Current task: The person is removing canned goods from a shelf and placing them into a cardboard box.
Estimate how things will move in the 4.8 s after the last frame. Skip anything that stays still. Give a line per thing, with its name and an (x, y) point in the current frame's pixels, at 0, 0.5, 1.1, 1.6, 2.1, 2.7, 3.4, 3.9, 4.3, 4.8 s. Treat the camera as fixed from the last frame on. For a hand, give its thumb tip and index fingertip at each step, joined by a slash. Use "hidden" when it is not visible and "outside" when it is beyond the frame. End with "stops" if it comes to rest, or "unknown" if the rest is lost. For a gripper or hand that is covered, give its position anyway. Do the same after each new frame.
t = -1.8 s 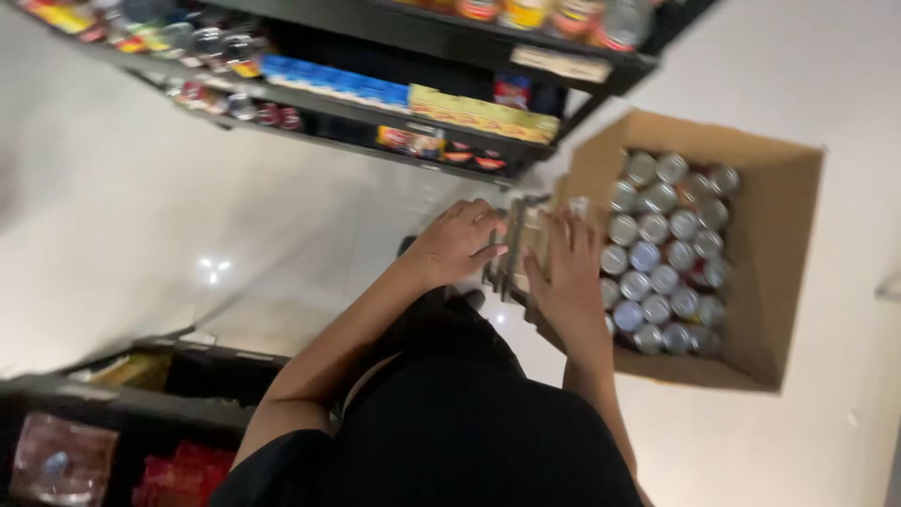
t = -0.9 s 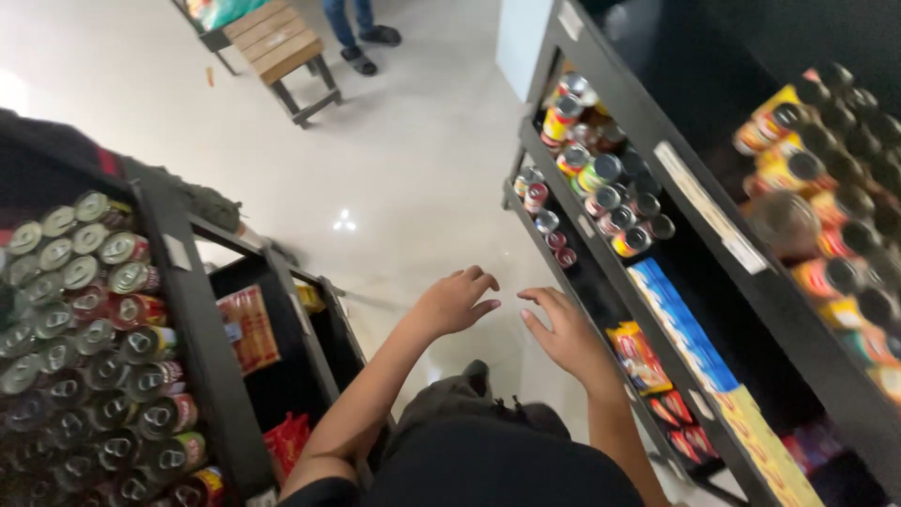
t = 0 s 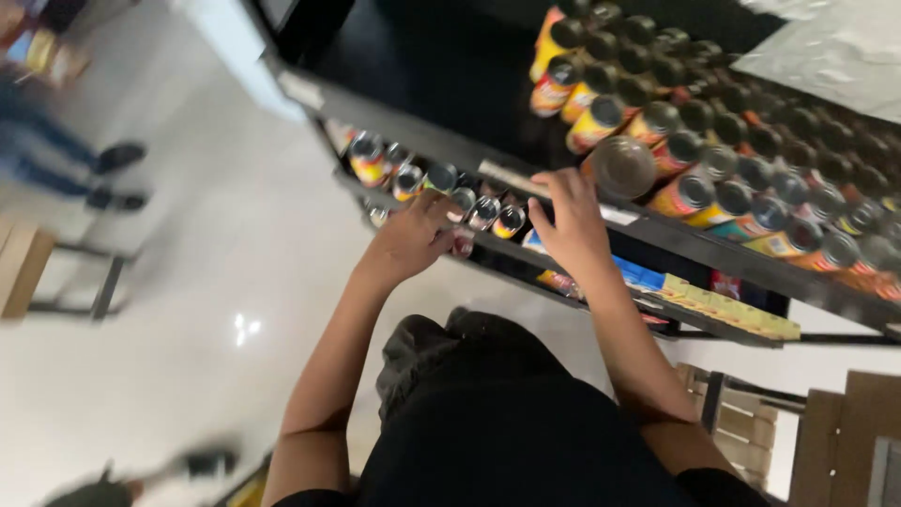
pair of yellow and red cans: (555, 35) (555, 35) (577, 39) (556, 45) (548, 40) (496, 101) (493, 107) (494, 112) (499, 104) (552, 176)
bunch of orange and pale yellow cans: (577, 99) (577, 99) (584, 83) (563, 92) (557, 89) (532, 104) (529, 114) (533, 117) (542, 116) (649, 209)
left hand: (455, 236)/(458, 211) (531, 133)/(555, 27) (622, 7)/outside (589, 27)/(601, 1) (588, 9)/(589, 5) (530, 58)/(523, 60) (497, 139)/(517, 80) (498, 151)/(509, 102) (505, 143)/(505, 100) (565, 216)/(561, 167)
right hand: (531, 204)/(536, 180) (581, 140)/(622, 55) (554, 81)/(603, 20) (546, 94)/(569, 36) (546, 63)/(596, 6) (514, 129)/(515, 85) (503, 140)/(521, 99) (510, 154)/(528, 107) (522, 149)/(534, 111) (619, 222)/(657, 199)

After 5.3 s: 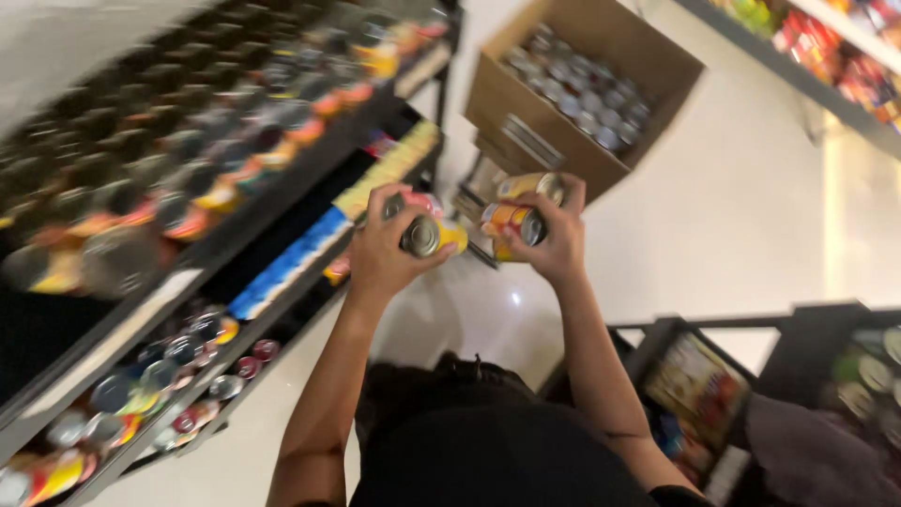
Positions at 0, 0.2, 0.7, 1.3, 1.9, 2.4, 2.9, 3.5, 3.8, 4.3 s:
pair of yellow and red cans: (425, 225) (501, 177) (602, 58) (615, 129) (617, 107) hidden hidden hidden hidden hidden
bunch of orange and pale yellow cans: (520, 211) (607, 195) (705, 83) (634, 81) (641, 102) hidden hidden hidden hidden hidden
left hand: (455, 249)/(426, 216) (521, 205)/(507, 170) (614, 89)/(608, 56) (640, 138)/(625, 129) (615, 104)/(606, 93) (512, 230)/(495, 231) (426, 415)/(408, 429) outside outside outside
right hand: (506, 234)/(519, 204) (591, 207)/(609, 183) (685, 91)/(706, 83) (624, 103)/(623, 84) (599, 92)/(589, 67) (737, 118)/(644, 103) (782, 372)/(724, 425) outside outside outside

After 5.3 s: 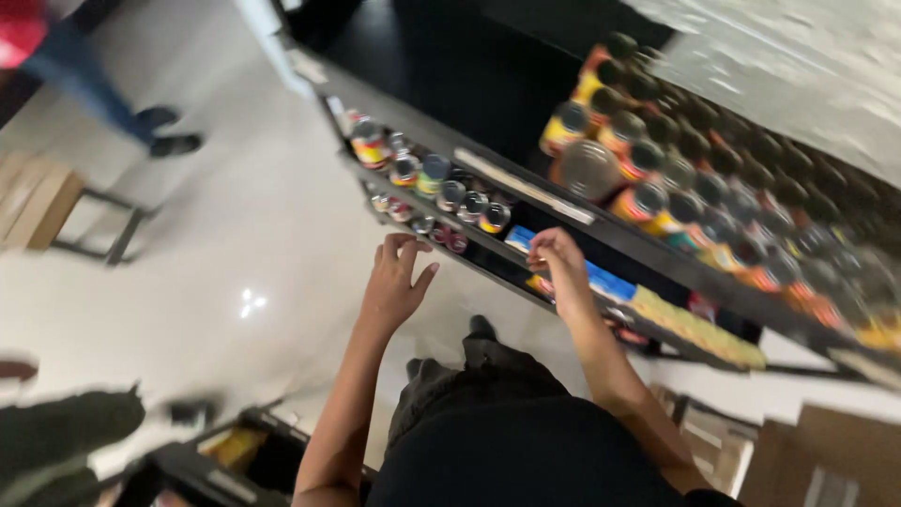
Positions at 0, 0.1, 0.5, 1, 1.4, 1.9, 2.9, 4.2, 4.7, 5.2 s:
pair of yellow and red-orange cans: (601, 68) (601, 68) (601, 68) (601, 68) (601, 68) (626, 76) (619, 88) (599, 91) (591, 97) (590, 100)
bunch of yellow-labelled cans: (572, 121) (572, 121) (572, 121) (572, 121) (572, 121) (572, 121) (572, 141) stops
left hand: (435, 266)/(426, 246) (453, 260)/(446, 237) (534, 239)/(537, 207) (562, 185)/(560, 140) (574, 112)/(574, 82) (621, 74)/(663, 58) (659, 92)/(688, 61) (621, 80)/(629, 45) (603, 105)/(601, 65) (597, 117)/(604, 53)
right hand: (539, 247)/(534, 246) (571, 255)/(568, 251) (668, 274)/(686, 257) (657, 217)/(677, 196) (627, 153)/(639, 145) (606, 141)/(619, 106) (570, 148)/(608, 104) (563, 147)/(587, 107) (564, 153)/(588, 115) (559, 165)/(580, 126)

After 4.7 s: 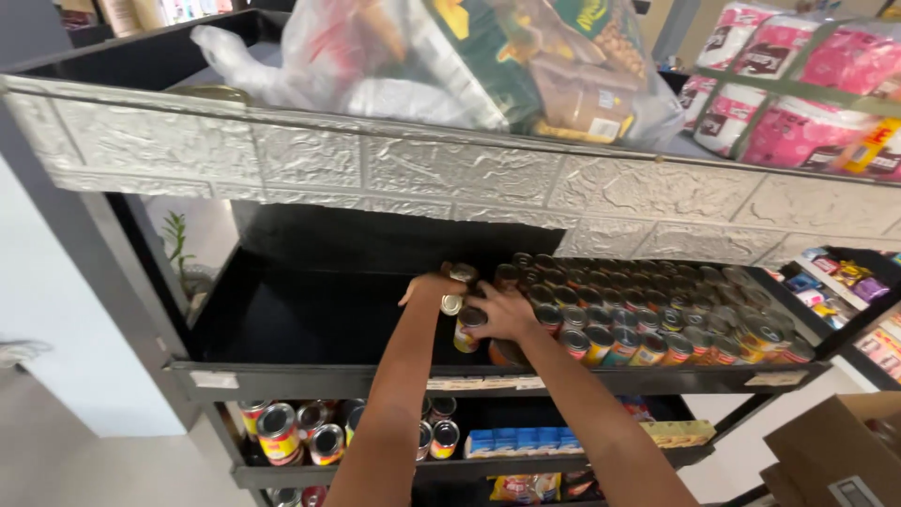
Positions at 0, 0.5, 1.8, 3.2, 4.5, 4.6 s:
pair of yellow and red-orange cans: (456, 289) (455, 292) (408, 300) outside outside outside
bunch of yellow-labelled cans: (472, 327) (473, 324) (507, 326) outside outside outside
left hand: (470, 289)/(449, 265) (469, 300)/(446, 258) (419, 318)/(398, 269) outside outside outside
right hand: (465, 337)/(464, 301) (468, 348)/(466, 309) (501, 326)/(526, 298) outside outside outside

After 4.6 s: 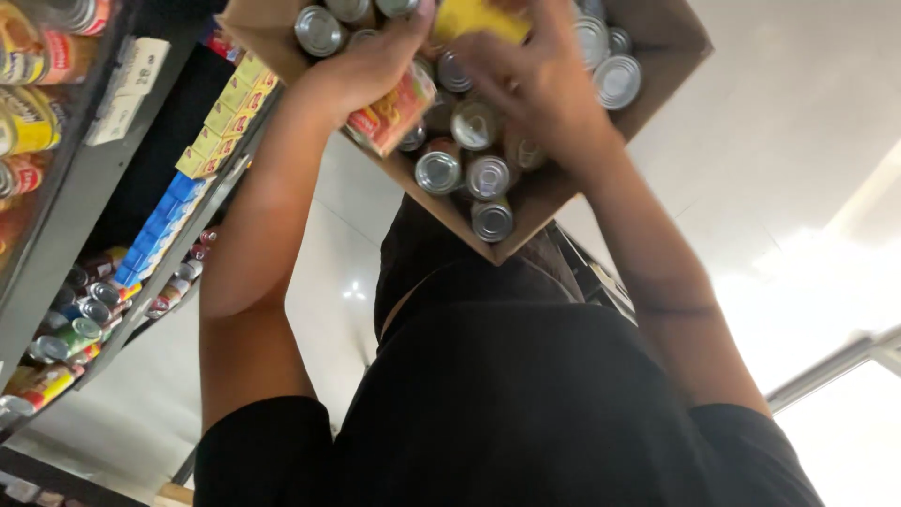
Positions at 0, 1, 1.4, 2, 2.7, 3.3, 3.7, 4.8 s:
pair of yellow and red-orange cans: (429, 68) (414, 147) hidden hidden hidden hidden hidden hidden
left hand: (426, 15)/(443, 45) (402, 136)/(394, 115) (320, 273)/(302, 260) (192, 457)/(170, 452) (25, 455)/outside outside outside outside
right hand: (465, 73)/(468, 38) (426, 163)/(398, 104) (355, 254)/(316, 194) (240, 417)/(203, 408) (70, 402)/outside outside outside outside

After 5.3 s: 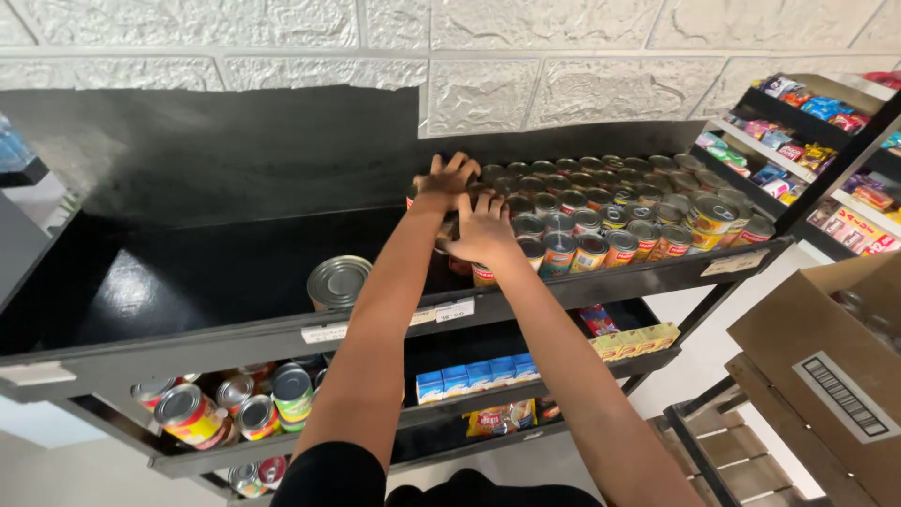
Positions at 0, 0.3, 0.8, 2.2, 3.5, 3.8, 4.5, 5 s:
pair of orange-red cans: (429, 193) (425, 197) (393, 218) (356, 235) (466, 342) (663, 367) (879, 305) (818, 354)
pair of orange and yellow cans: (453, 232) (447, 235) (434, 237) (413, 263) (580, 311) (863, 386) outside (885, 330)
left hand: (484, 195)/(476, 173) (465, 209)/(461, 183) (429, 208)/(418, 193) (405, 241)/(381, 218) (481, 339)/(485, 304) (685, 376)/(673, 338) outside (865, 359)/(850, 357)
right hand: (437, 243)/(465, 194) (451, 250)/(465, 201) (418, 269)/(433, 215) (413, 298)/(405, 251) (559, 350)/(576, 299) (814, 412)/(874, 378) outside (881, 356)/(866, 323)

